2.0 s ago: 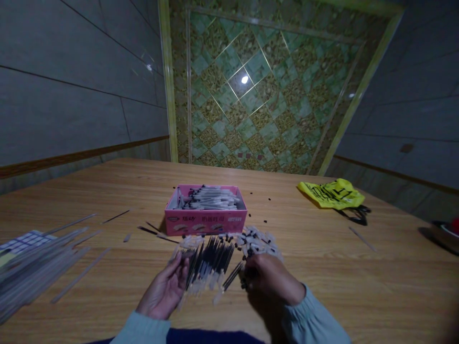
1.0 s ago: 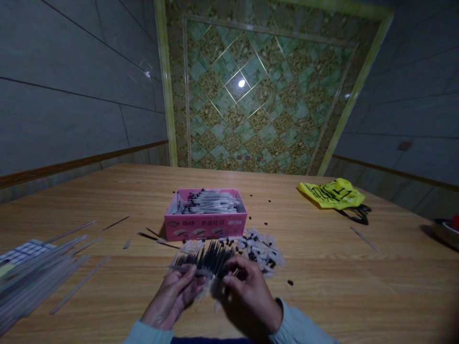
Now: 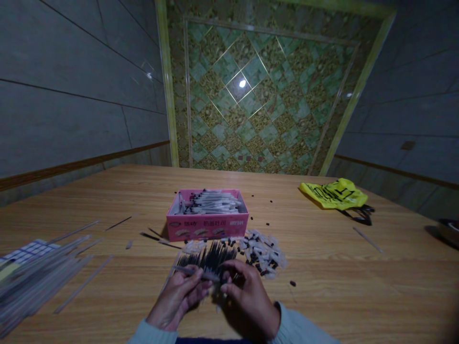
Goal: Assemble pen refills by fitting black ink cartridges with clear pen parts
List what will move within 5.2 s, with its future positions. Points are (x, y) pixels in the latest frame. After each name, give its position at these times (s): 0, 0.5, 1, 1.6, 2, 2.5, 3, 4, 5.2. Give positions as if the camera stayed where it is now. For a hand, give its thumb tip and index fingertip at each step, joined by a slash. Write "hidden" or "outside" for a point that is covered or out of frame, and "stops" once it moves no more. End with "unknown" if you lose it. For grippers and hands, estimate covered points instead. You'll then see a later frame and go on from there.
left hand: (207, 272)/(198, 272) (208, 272)/(198, 273) (206, 271)/(196, 272) (206, 271)/(197, 272) (207, 271)/(198, 273) (210, 273)/(200, 277) (208, 269)/(199, 274) (210, 269)/(201, 275) (206, 266)/(209, 262)
right hand: (223, 287)/(221, 271) (227, 287)/(226, 281) (226, 278)/(223, 275) (226, 285)/(225, 279) (227, 287)/(224, 282) (223, 277)/(227, 287) (225, 279)/(226, 283) (222, 277)/(225, 292) (262, 252)/(259, 253)

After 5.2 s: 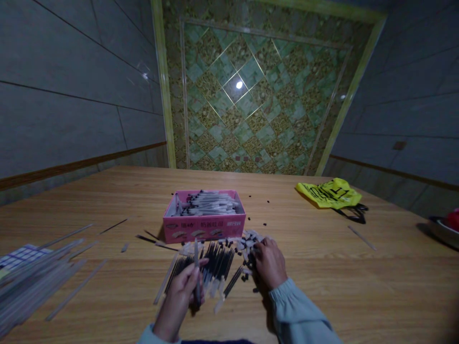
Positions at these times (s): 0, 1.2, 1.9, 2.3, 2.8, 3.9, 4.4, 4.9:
translucent pen barrel with black refill: (196, 269) (215, 276) (215, 282) (213, 280) (224, 192) hidden hidden hidden
clear pen cap: hidden (232, 264) (229, 273) (229, 272) (236, 193) hidden hidden hidden
left hand: (203, 267)/(206, 263) (209, 275)/(212, 289) (208, 279)/(209, 297) (213, 280)/(216, 283) (200, 269)/(202, 263) (204, 271)/(210, 271) (208, 273)/(212, 276) (207, 273)/(213, 275)
right hand: (259, 252)/(256, 253) (232, 264)/(231, 258) (233, 269)/(231, 276) (233, 260)/(241, 278) (240, 190)/(237, 193) (199, 205)/(200, 197) (190, 201)/(191, 197) (199, 197)/(207, 193)

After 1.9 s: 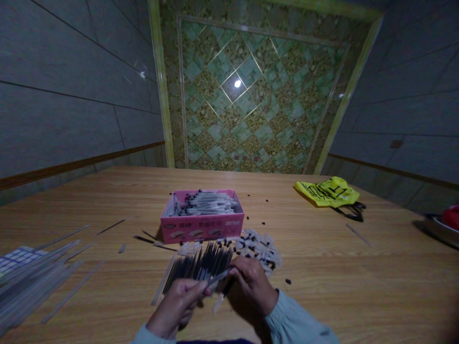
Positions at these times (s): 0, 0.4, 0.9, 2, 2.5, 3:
translucent pen barrel with black refill: (213, 282) (211, 280) (222, 191) hidden hidden hidden
clear pen cap: (227, 273) (227, 272) (234, 192) hidden hidden hidden
left hand: (206, 279)/(207, 297) (211, 281)/(214, 283) (198, 269)/(201, 263) (202, 272)/(208, 271) (206, 273)/(211, 276) (205, 273)/(211, 275)
right hand: (231, 269)/(230, 276) (231, 260)/(239, 277) (238, 189)/(236, 192) (197, 205)/(198, 197) (188, 201)/(189, 197) (197, 197)/(205, 193)

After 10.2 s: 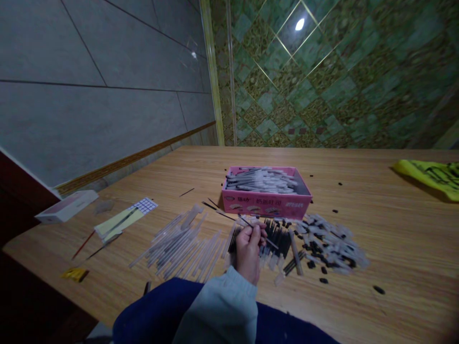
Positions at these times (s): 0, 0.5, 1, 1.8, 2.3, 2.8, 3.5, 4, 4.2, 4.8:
thin black ink cartridge: (258, 233) (260, 232) (256, 233) (267, 240) hidden hidden hidden hidden hidden hidden
translucent pen barrel: (296, 253) (296, 253) (288, 249) (278, 244) (272, 239) (235, 219) (239, 223) (246, 225) (262, 231) (243, 225)
left hand: (260, 226)/(265, 227) (260, 226)/(265, 227) (260, 227)/(264, 226) (265, 229)/(273, 229) (261, 226)/(264, 220) (241, 226)/(233, 210) (242, 227)/(238, 213) (252, 226)/(246, 214) (265, 231)/(265, 227) (244, 226)/(246, 220)

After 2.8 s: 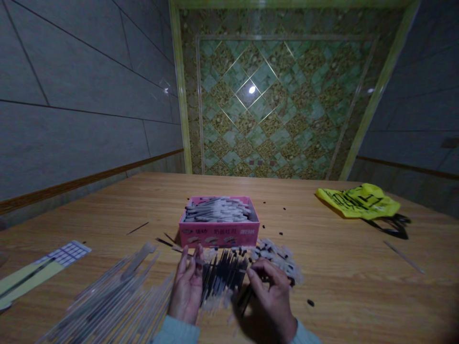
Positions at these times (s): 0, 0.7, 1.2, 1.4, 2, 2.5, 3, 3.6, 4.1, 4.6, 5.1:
translucent pen barrel: (189, 255) (193, 258) (200, 260) (214, 264) (197, 260) (198, 261) (206, 263) (210, 264) (213, 266) (205, 264) (204, 265)
clear pen cap: hidden hidden hidden hidden hidden hidden (238, 267) (240, 266) (235, 269) (254, 263) hidden
left hand: (196, 262)/(188, 245) (196, 263)/(194, 247) (206, 260)/(201, 247) (218, 264)/(219, 259) (199, 261)/(201, 254) (201, 262)/(202, 254) (212, 264)/(214, 259) (216, 266)/(218, 262) (217, 268)/(219, 266) (210, 265)/(212, 263) (210, 265)/(212, 262)
right hand: (251, 270)/(252, 280) (252, 272)/(252, 280) (247, 271)/(247, 279) (240, 273)/(237, 273) (266, 260)/(262, 252) (272, 267)/(264, 262) (237, 269)/(236, 259) (243, 266)/(244, 260) (238, 270)/(242, 266) (259, 263)/(256, 258) (261, 292)/(257, 288)

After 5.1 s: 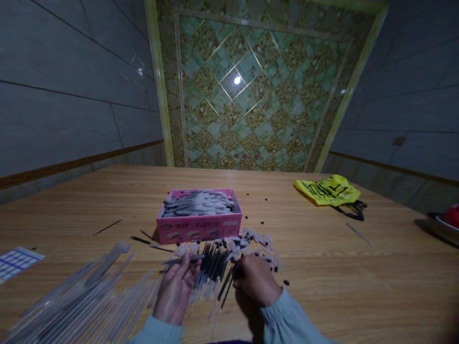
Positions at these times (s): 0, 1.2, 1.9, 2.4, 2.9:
translucent pen barrel: (184, 260) (200, 265) stops
left hand: (191, 259)/(192, 257) (205, 264)/(204, 263) stops
right hand: (242, 280)/(238, 277) (224, 261)/(224, 259) (222, 261)/(221, 257) stops

